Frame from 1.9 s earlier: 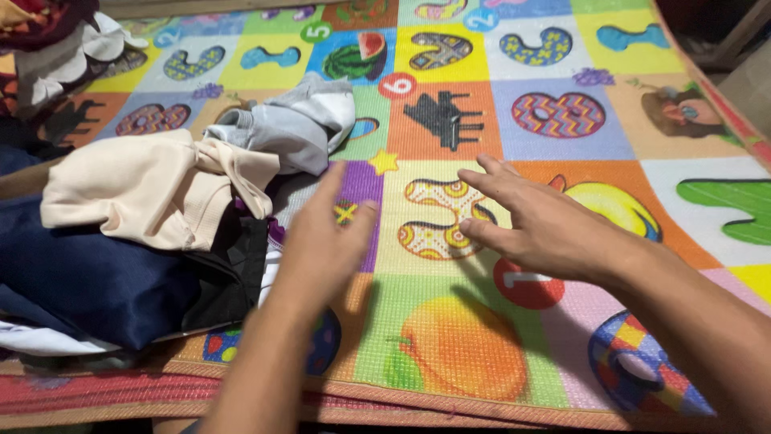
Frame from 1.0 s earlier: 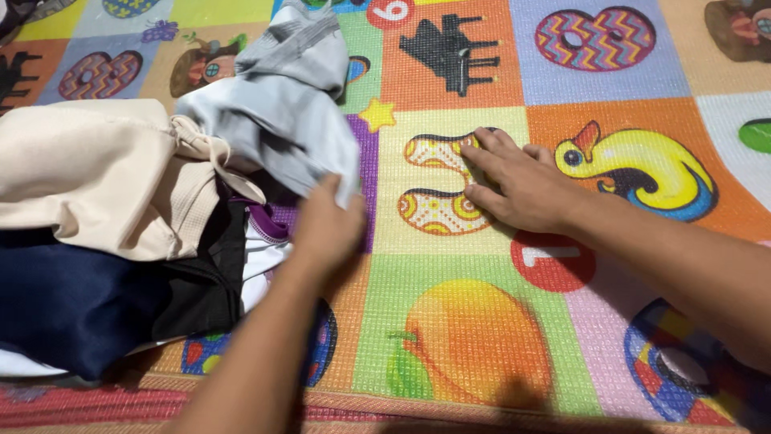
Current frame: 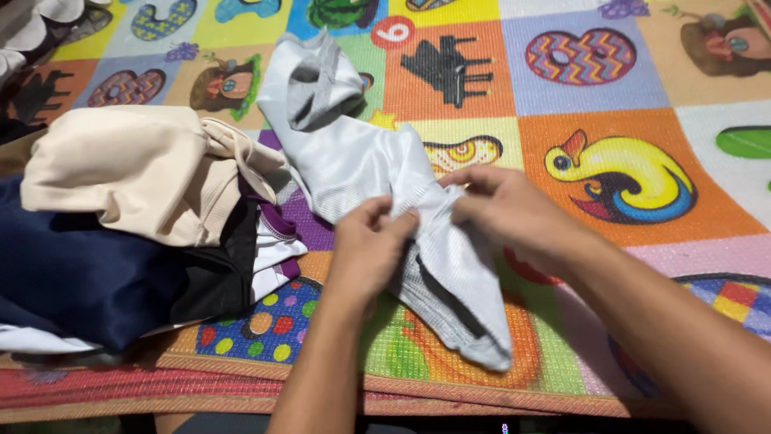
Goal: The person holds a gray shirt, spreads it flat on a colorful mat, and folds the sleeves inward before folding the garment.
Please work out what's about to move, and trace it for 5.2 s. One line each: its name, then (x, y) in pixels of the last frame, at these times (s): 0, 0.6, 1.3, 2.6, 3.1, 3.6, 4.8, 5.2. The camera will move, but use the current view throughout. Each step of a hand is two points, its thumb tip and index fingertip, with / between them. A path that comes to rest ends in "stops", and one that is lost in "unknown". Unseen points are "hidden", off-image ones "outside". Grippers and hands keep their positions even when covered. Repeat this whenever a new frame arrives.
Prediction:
light gray shirt: (385, 199) (426, 210) (457, 259) (475, 251) (419, 170) (469, 216) (452, 240) (434, 264)
left hand: (422, 217)/(405, 204) (406, 153)/(447, 154) (398, 171)/(441, 162) (457, 315)/(461, 221) (279, 94)/(291, 79) (487, 179)/(490, 163) (388, 112)/(480, 170) (411, 178)/(423, 182)
right hand: (452, 210)/(443, 192) (485, 160)/(462, 182) (479, 115)/(458, 153) (507, 138)/(491, 140) (625, 39)/(534, 47) (539, 123)/(510, 89) (455, 202)/(464, 95) (441, 206)/(429, 200)

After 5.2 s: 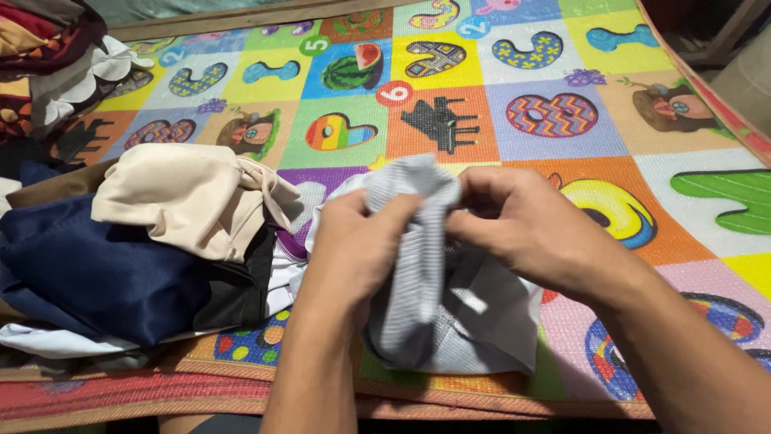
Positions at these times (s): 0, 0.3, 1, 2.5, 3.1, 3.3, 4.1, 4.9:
light gray shirt: (434, 271) (421, 251) (436, 269) (445, 280) (447, 273) (452, 262) (483, 248) (485, 258)
left hand: (414, 198)/(423, 204) (298, 183)/(336, 163) (392, 163)/(411, 178) (445, 236)/(424, 211) (448, 242)/(441, 225) (390, 194)/(402, 206) (430, 170)/(466, 191) (445, 169)/(472, 174)
right hand: (439, 221)/(428, 218) (533, 169)/(530, 162) (470, 197)/(459, 202) (488, 163)/(460, 192) (497, 165)/(480, 187) (518, 147)/(504, 156) (519, 165)/(503, 124) (480, 202)/(459, 159)

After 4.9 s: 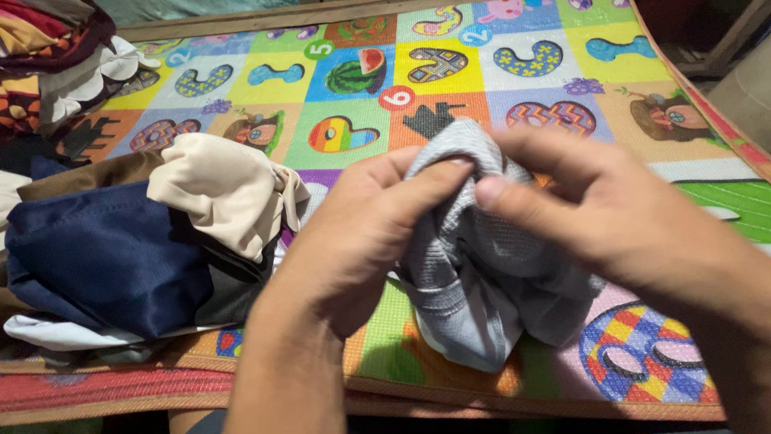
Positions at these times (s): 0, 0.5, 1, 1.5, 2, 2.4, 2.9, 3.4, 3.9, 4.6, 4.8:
light gray shirt: (494, 253) (515, 247) (503, 248) (511, 248) (506, 210) (524, 234) (513, 223) (524, 247) (506, 235) (515, 229) (508, 236)
left hand: (458, 164)/(483, 171) (465, 203)/(457, 193) (479, 210)/(462, 209) (528, 253)/(504, 238) (417, 144)/(462, 147) (489, 255)/(482, 240) (433, 154)/(480, 170) (478, 252)/(454, 235) (463, 153)/(494, 181) (419, 159)/(461, 175) (449, 148)/(494, 175)
right hand: (490, 199)/(469, 157) (582, 107)/(527, 145) (576, 124)/(528, 145) (539, 154)/(496, 168) (552, 132)/(568, 76) (592, 120)/(545, 143) (572, 145)/(583, 81) (571, 152)/(540, 172) (539, 163)/(533, 128) (586, 115)/(578, 130) (550, 159)/(541, 122)

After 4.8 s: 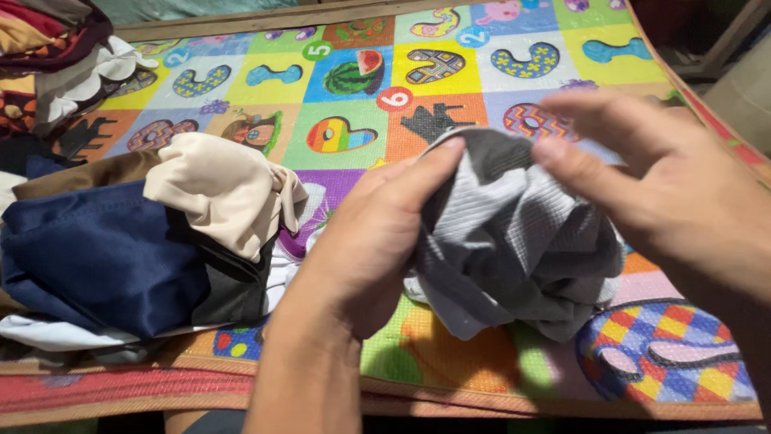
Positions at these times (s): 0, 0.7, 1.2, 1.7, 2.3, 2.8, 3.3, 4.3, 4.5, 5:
light gray shirt: (512, 235) (519, 239) (530, 253) (513, 233) (525, 251) (543, 222) (532, 240) (531, 244) stops
left hand: (453, 146)/(498, 173) (448, 190)/(462, 198) (486, 233)/(484, 230) (430, 163)/(468, 182) (531, 183)/(536, 205) (453, 220)/(460, 224) (443, 188)/(472, 191) (444, 192)/(475, 191) (446, 190)/(475, 190) (448, 183)/(474, 188)
right hand: (554, 157)/(544, 121) (587, 120)/(574, 112) (551, 169)/(520, 168) (578, 148)/(585, 106) (551, 147)/(524, 175) (608, 104)/(572, 114) (606, 107)/(566, 114) (608, 111)/(574, 122) (607, 108)/(575, 124) (602, 118)/(568, 138)

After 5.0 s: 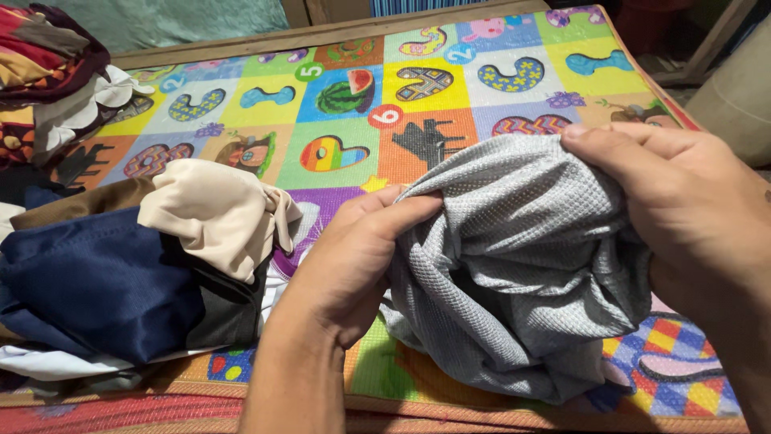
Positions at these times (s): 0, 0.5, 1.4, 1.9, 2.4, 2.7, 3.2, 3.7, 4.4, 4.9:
light gray shirt: (516, 259) (495, 281) (495, 273) (499, 291) (492, 301) (505, 317) (478, 294) (512, 283) (506, 302) (484, 298)
left hand: (435, 201)/(462, 204) (410, 194)/(440, 187) (435, 198)/(465, 204) (480, 221)/(482, 224) (443, 192)/(472, 197) (506, 299)/(495, 280) (443, 177)/(477, 176) (453, 244)/(457, 240) (452, 283)/(427, 275) (441, 181)/(464, 172)
right hand: (581, 135)/(551, 153) (522, 167)/(522, 190) (512, 167)/(498, 166) (493, 201)/(476, 204) (510, 202)/(506, 163) (524, 196)/(499, 219) (511, 211)/(502, 182) (602, 147)/(567, 148) (590, 160)/(539, 174) (527, 214)/(512, 165)

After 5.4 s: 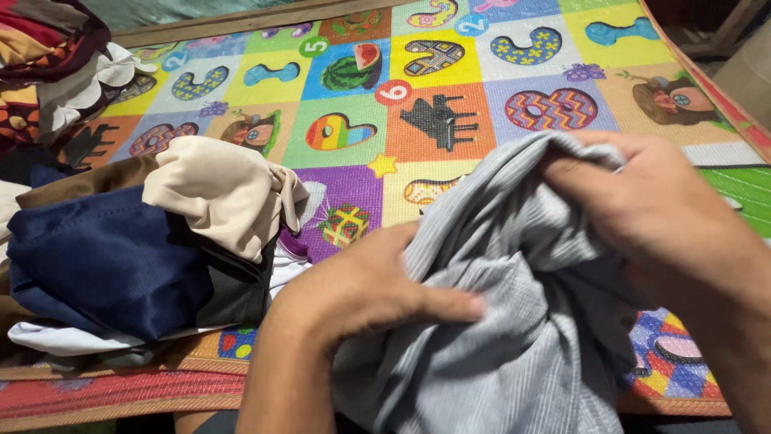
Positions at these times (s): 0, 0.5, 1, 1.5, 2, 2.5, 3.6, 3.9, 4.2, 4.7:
light gray shirt: (506, 289) (487, 279) (486, 289) (492, 291) (455, 261) (348, 204) (443, 242) (460, 253) (440, 246) (493, 209)
left hand: (487, 309)/(453, 229) (413, 141)/(459, 139) (400, 199)/(418, 192) (477, 244)/(463, 251) (338, 151)/(367, 137) (229, 154)/(248, 113) (395, 182)/(425, 177) (393, 248)/(368, 233) (390, 174)/(419, 174) (394, 224)/(380, 238)
right hand: (536, 160)/(508, 164) (509, 185)/(484, 166) (540, 153)/(520, 165) (504, 161)/(479, 169) (472, 188)/(470, 128) (471, 197)/(459, 158) (463, 178)/(444, 177) (491, 171)/(479, 184) (450, 191)/(443, 153) (561, 99)/(521, 100)

